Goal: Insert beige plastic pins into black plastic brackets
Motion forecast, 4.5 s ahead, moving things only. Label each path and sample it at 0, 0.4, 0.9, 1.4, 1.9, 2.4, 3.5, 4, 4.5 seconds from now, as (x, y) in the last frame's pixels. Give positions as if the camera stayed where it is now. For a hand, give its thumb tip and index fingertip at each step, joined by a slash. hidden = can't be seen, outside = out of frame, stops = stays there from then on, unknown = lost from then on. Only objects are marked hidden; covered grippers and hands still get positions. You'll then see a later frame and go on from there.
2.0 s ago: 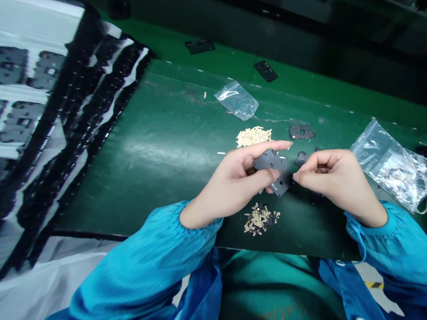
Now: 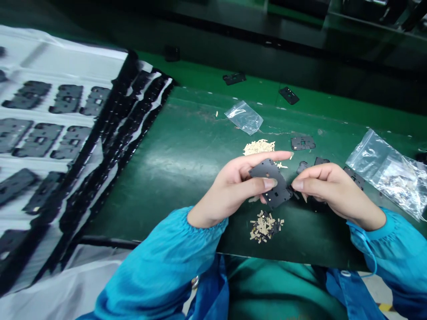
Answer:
black plastic bracket: (272, 183) (277, 172) (278, 179) (280, 177) (310, 124) (326, 105) stops
left hand: (280, 183)/(290, 154) (287, 176)/(285, 157) (288, 181)/(286, 163) (287, 176)/(286, 161) (282, 156)/(273, 139) (269, 224)/(272, 219) (269, 219)/(274, 216) (271, 229)/(276, 216) (267, 221)/(276, 219)
right hand: (288, 186)/(293, 196) (287, 194)/(294, 191) (289, 192)/(297, 198) (286, 196)/(292, 202) (319, 129)/(320, 148) (287, 214)/(283, 210) (280, 219)/(277, 211) (283, 221)/(287, 223) (278, 220)/(281, 225)

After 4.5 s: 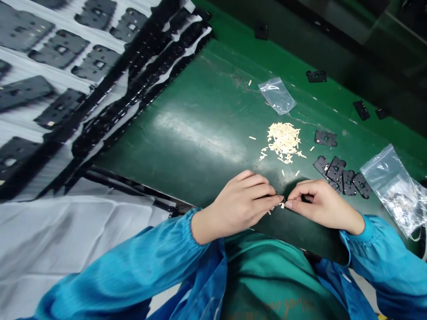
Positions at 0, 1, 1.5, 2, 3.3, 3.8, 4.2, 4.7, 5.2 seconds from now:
small beige pin: (283, 204) (298, 161) (304, 154) (300, 155) (301, 153) (304, 151) (301, 156) (301, 152) (300, 151)
left hand: (276, 202)/(284, 203) (293, 160)/(293, 166) (302, 154)/(307, 161) (298, 154)/(303, 164) (296, 152)/(298, 158) (296, 152)/(303, 151) (299, 157)/(301, 165) (294, 154)/(299, 153) (297, 152)/(306, 159)
right hand: (286, 204)/(287, 209) (301, 165)/(299, 171) (307, 159)/(303, 164) (302, 160)/(299, 164) (303, 161)/(301, 163) (306, 159)/(303, 161) (306, 163)/(302, 167) (308, 159)/(302, 162) (303, 152)/(304, 153)

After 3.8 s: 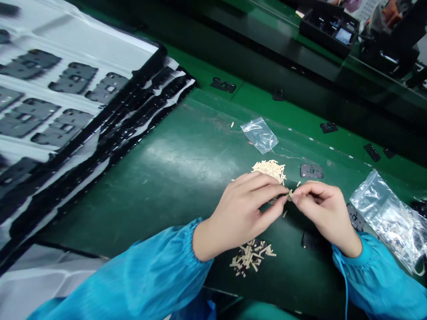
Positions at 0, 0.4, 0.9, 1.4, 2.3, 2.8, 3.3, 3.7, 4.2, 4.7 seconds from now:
black plastic bracket: (329, 127) (329, 127) (329, 127) (329, 127) (329, 127) (350, 138) (370, 122) (300, 217) (285, 198) (278, 175)
small beige pin: (291, 194) (289, 199) (289, 192) (287, 194) (314, 163) hidden hidden hidden hidden (294, 182)
left hand: (283, 197)/(290, 195) (286, 203)/(289, 209) (282, 197)/(287, 194) (283, 197)/(294, 204) (284, 193)/(283, 186) (283, 193)/(287, 190) (282, 191)/(286, 189) (294, 203)/(297, 190) (278, 180)/(276, 156) (273, 175)/(269, 181)
right hand: (295, 200)/(292, 204) (294, 205)/(291, 211) (296, 198)/(291, 202) (290, 194)/(291, 195) (317, 161)/(315, 165) (348, 145)/(359, 131) (358, 135)/(363, 121) (305, 194)/(298, 162) (283, 198)/(289, 173) (296, 183)/(297, 186)

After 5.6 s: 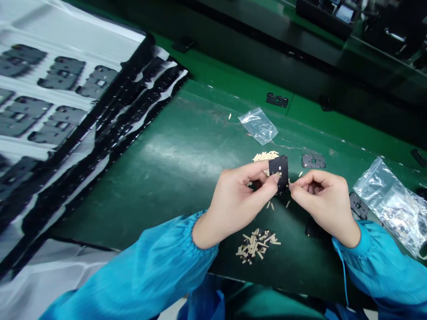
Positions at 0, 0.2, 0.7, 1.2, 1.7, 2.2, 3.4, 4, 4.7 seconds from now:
left hand: (275, 177)/(281, 177) (275, 178)/(280, 183) (275, 177)/(283, 172) (274, 178)/(283, 174) (277, 177)/(285, 171) (280, 179)/(281, 185) (282, 176)/(282, 172) (280, 175)/(281, 175) (289, 175)/(289, 173)
right hand: (294, 189)/(294, 194) (294, 188)/(295, 195) (292, 190)/(291, 192) (291, 191)/(291, 192) (291, 193)/(291, 194) (292, 195)/(293, 196) (285, 193)/(292, 202) (291, 183)/(296, 188) (295, 188)/(296, 199)

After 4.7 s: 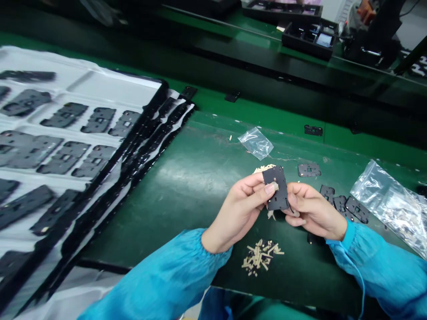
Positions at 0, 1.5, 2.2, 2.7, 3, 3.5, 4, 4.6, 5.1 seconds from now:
black plastic bracket: (276, 188) (328, 134) hidden hidden hidden hidden hidden hidden hidden
black plastic bracket: (189, 92) (189, 92) (189, 92) (213, 98) (247, 188) (295, 214) (295, 214) (295, 214) hidden
small beige pin: hidden hidden hidden hidden hidden hidden (283, 251) (282, 233) (283, 220)
left hand: (281, 185)/(283, 183) (288, 192)/(287, 181) (223, 126)/(221, 124) (225, 99)/(212, 91) (258, 182)/(263, 167) (276, 232)/(279, 233) (274, 255)/(283, 247) (272, 235)/(278, 243) (277, 223)/(286, 231)
right hand: (287, 196)/(293, 206) (335, 144)/(339, 148) (317, 186)/(319, 178) (290, 239)/(289, 234) (294, 230)/(296, 229) (284, 248)/(282, 241) (293, 255)/(293, 259) (286, 236)/(287, 240) (290, 224)/(287, 230)

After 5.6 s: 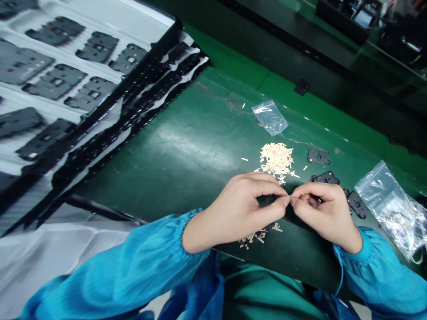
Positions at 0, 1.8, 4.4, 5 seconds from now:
small beige pin: (290, 197) (289, 186) (295, 181) (299, 175)
left hand: (286, 198)/(289, 208) (281, 185)/(276, 192) (284, 191)/(291, 186) (293, 179)/(303, 185)
right hand: (294, 202)/(291, 208) (282, 189)/(286, 187) (292, 184)/(291, 186) (296, 181)/(301, 181)

